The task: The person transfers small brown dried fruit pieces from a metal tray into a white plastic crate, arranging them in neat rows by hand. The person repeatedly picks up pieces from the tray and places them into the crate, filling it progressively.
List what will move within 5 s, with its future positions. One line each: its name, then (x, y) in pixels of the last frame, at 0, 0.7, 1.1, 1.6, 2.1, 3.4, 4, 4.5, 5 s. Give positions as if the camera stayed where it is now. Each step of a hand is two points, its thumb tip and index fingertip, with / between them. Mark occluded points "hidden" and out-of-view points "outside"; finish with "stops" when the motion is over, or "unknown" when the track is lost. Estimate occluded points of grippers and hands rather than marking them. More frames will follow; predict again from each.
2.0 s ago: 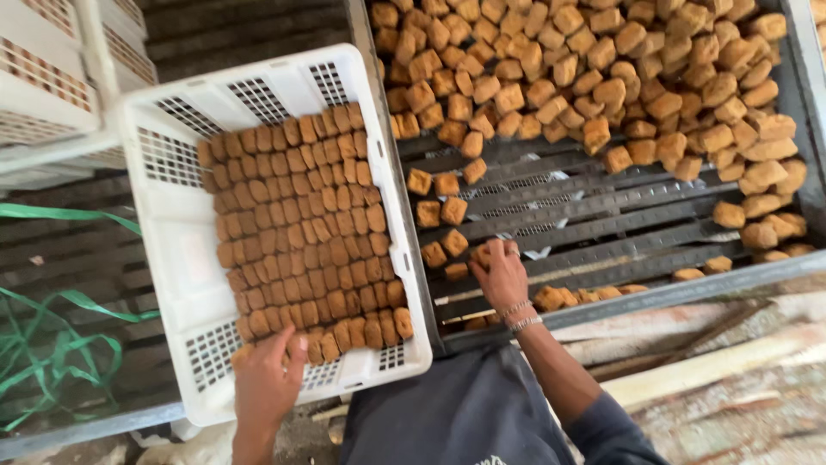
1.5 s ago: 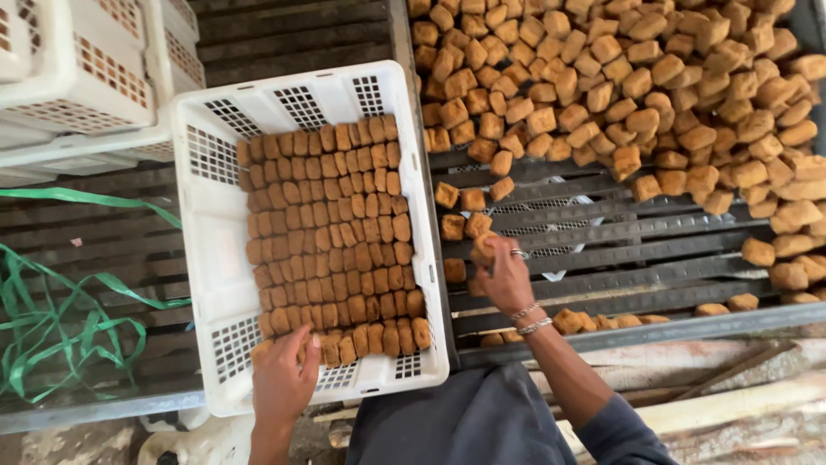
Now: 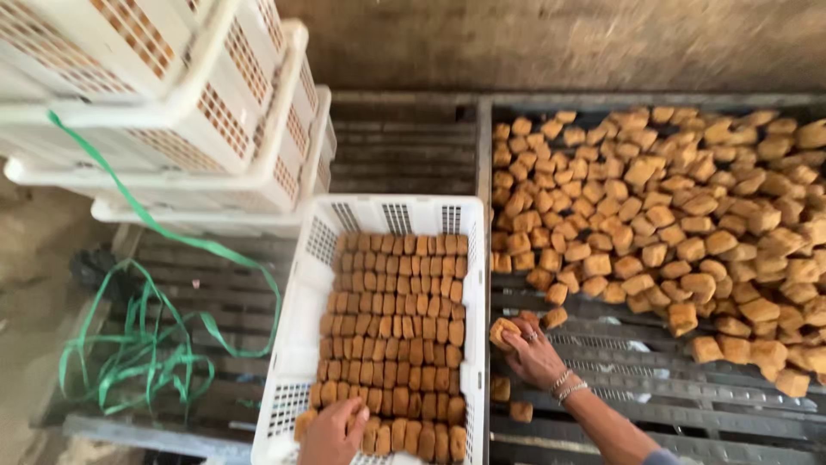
handful of brown cubes: (507, 332) (549, 325) (519, 346) (422, 372) (418, 404) hidden hidden hidden hidden
handful of brown cubes: hidden hidden hidden hidden hidden hidden hidden (740, 440) (750, 390)
left hand: (365, 411)/(357, 404) (362, 405)/(360, 391) (364, 405)/(363, 391) (374, 379)/(375, 366) (396, 404)/(396, 399) (408, 404)/(394, 387) (404, 402)/(389, 388) (393, 412)/(380, 393) (402, 416)/(386, 396)
right hand: (510, 358)/(508, 333) (530, 338)/(571, 314) (524, 370)/(522, 342) (451, 404)/(431, 374) (460, 428)/(411, 383) (666, 332)/(699, 316) (679, 365)/(704, 352) (728, 438)/(757, 439) (729, 391)/(751, 377)

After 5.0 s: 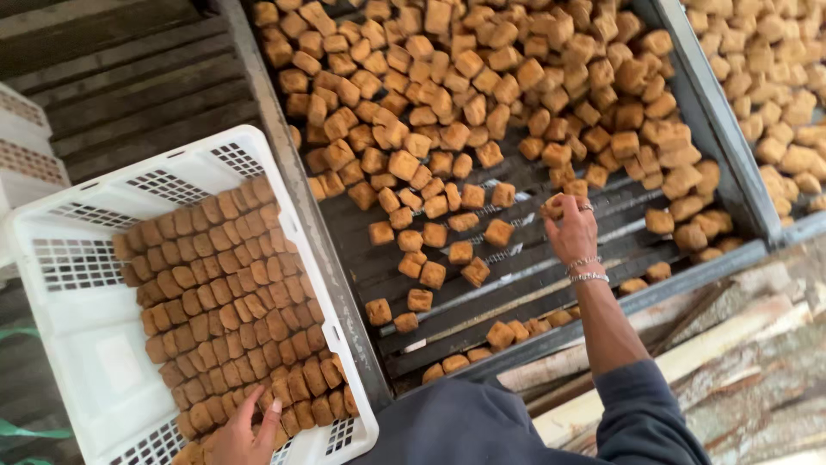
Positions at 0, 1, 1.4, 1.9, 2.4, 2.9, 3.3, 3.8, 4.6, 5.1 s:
handful of brown cubes: (555, 207) (497, 226) (454, 247) (427, 272) (369, 274) (155, 443) (162, 443) (183, 445) hidden hidden
handful of brown cubes: hidden hidden hidden hidden hidden hidden hidden hidden (430, 293) (378, 299)
left hand: (279, 399)/(259, 387) (270, 403)/(253, 388) (268, 405)/(251, 388) (257, 411)/(245, 386) (256, 416)/(245, 407) (259, 464)/(245, 451) (121, 424)/(157, 422) (162, 422)/(177, 419) (184, 405)/(175, 387) (103, 415)/(92, 398)
right hand: (542, 215)/(553, 195) (494, 240)/(500, 212) (457, 274)/(456, 240) (423, 293)/(424, 265) (357, 317)/(384, 240) (202, 439)/(131, 447) (205, 448)/(208, 420) (180, 457)/(197, 442) (431, 308)/(433, 294) (375, 327)/(381, 297)

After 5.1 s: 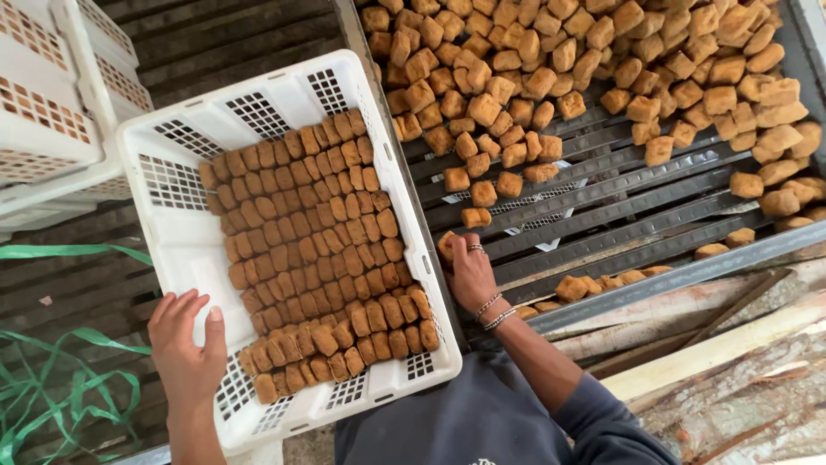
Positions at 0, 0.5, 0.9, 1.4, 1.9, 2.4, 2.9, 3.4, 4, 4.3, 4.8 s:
handful of brown cubes: (450, 244) (474, 210) (513, 170) (500, 187) (500, 179) (338, 295) (352, 298) hidden hidden hidden hidden
handful of brown cubes: hidden hidden hidden hidden hidden hidden hidden hidden (551, 139) (593, 97) (487, 106)
left hand: (218, 314)/(208, 299) (218, 310)/(206, 296) (220, 314)/(209, 303) (219, 315)/(207, 304) (212, 321)/(200, 308) (307, 303)/(311, 284) (321, 306)/(319, 297) (332, 313)/(326, 299) (348, 306)/(333, 303) (347, 308)/(331, 310) (343, 307)/(327, 303)
right hand: (445, 271)/(455, 242) (456, 223)/(476, 192) (504, 194)/(518, 169) (482, 203)/(524, 178) (482, 204)/(533, 163) (384, 299)/(328, 285) (366, 309)/(370, 283) (389, 251)/(385, 227) (544, 165)/(558, 135) (582, 119)/(601, 95) (489, 129)/(499, 101)

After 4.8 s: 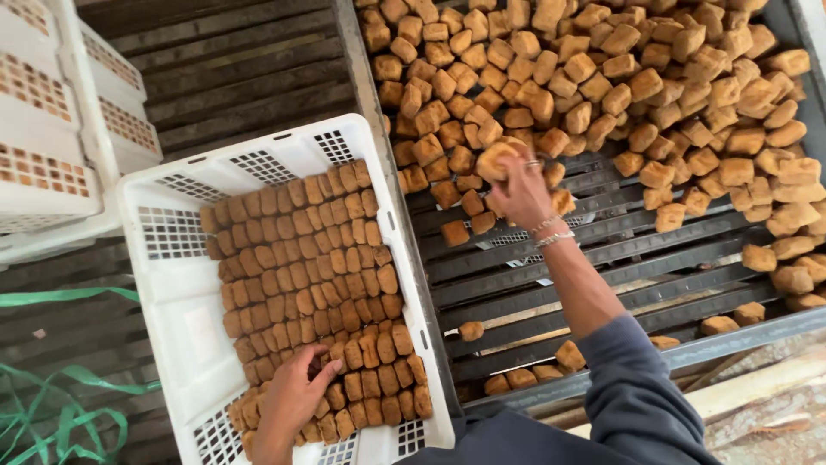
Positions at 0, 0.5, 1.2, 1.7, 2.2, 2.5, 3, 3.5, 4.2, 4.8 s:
handful of brown cubes: (498, 160) (448, 176) (453, 170) (417, 118) (449, 124) (422, 136) (422, 144) (238, 393) (272, 393) hidden
left hand: (341, 361)/(325, 352) (341, 364)/(326, 351) (334, 358)/(324, 347) (325, 361)/(324, 345) (330, 371)/(327, 356) (329, 368)/(324, 355) (319, 369)/(309, 358) (193, 400)/(192, 383) (256, 370)/(251, 387) (303, 321)/(302, 336)
right hand: (499, 182)/(511, 157) (439, 200)/(458, 168) (434, 189)/(457, 151) (414, 160)/(432, 117) (426, 160)/(474, 113) (415, 172)/(428, 125) (399, 182)/(452, 111) (284, 400)/(246, 386) (286, 402)/(263, 385) (523, 224)/(535, 190)

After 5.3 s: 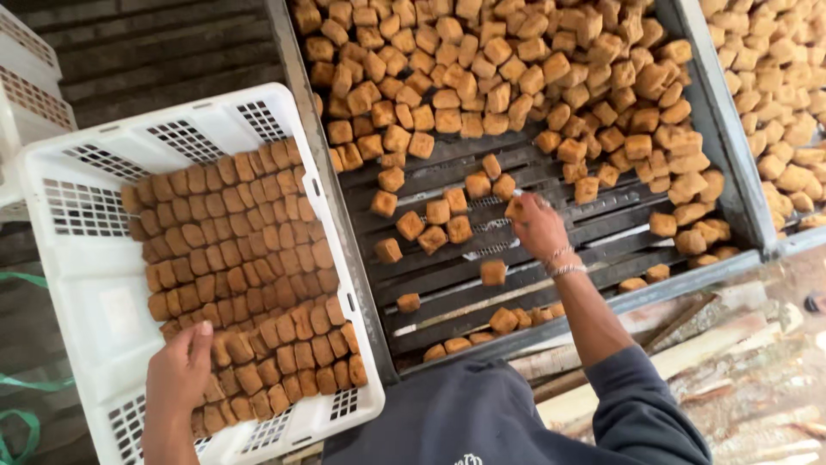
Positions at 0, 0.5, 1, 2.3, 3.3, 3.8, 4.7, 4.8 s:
handful of brown cubes: (518, 208) (517, 209) (499, 265) (459, 184) (257, 325) (266, 320) hidden hidden
left hand: (205, 326)/(200, 328) (213, 326)/(208, 325) (216, 325)/(208, 324) (219, 331)/(210, 325) (233, 318)/(239, 319) (247, 322)/(245, 311) (252, 319)/(249, 310) (254, 320)/(249, 311)
right hand: (518, 219)/(523, 201) (508, 224)/(516, 206) (497, 282)/(501, 256) (438, 209)/(470, 175) (309, 326)/(251, 330) (285, 332)/(282, 314) (435, 271)/(439, 253) (433, 274)/(439, 254)

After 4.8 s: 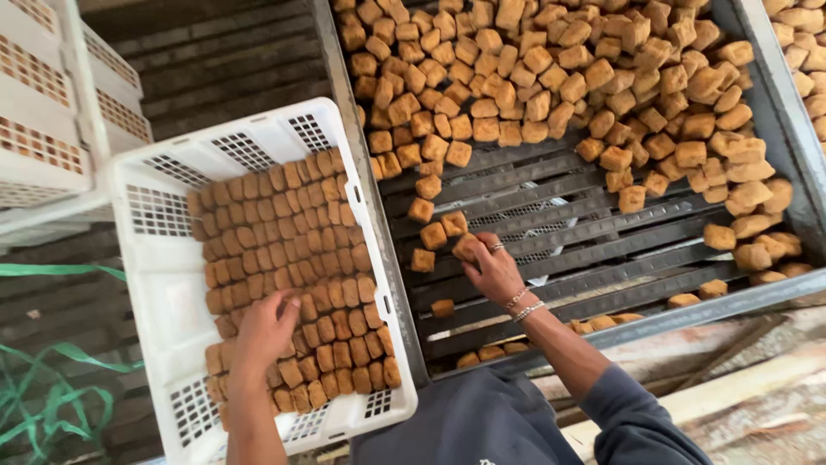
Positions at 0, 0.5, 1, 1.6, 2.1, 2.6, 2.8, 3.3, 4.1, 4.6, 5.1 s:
handful of brown cubes: (466, 247) (464, 222) (448, 235) (430, 203) (423, 197) (202, 294) (219, 320) (239, 314) hidden hidden hidden
cluster of loose brown cubes: hidden hidden hidden hidden hidden hidden hidden hidden (726, 169) (579, 184) (531, 236)
left hand: (298, 301)/(293, 294) (299, 300)/(295, 294) (300, 302)/(295, 296) (294, 304)/(292, 301) (291, 317)/(282, 302) (164, 334)/(159, 320) (182, 311)/(184, 305) (218, 286)/(226, 310) unknown
right hand: (464, 267)/(471, 247) (464, 244)/(465, 220) (447, 262)/(444, 232) (429, 237)/(436, 212) (420, 215)/(432, 191) (258, 309)/(203, 291) (252, 329)/(223, 322) (260, 330)/(230, 307) (760, 123)/(768, 132) (613, 195)/(634, 177) (717, 199)/(731, 202)

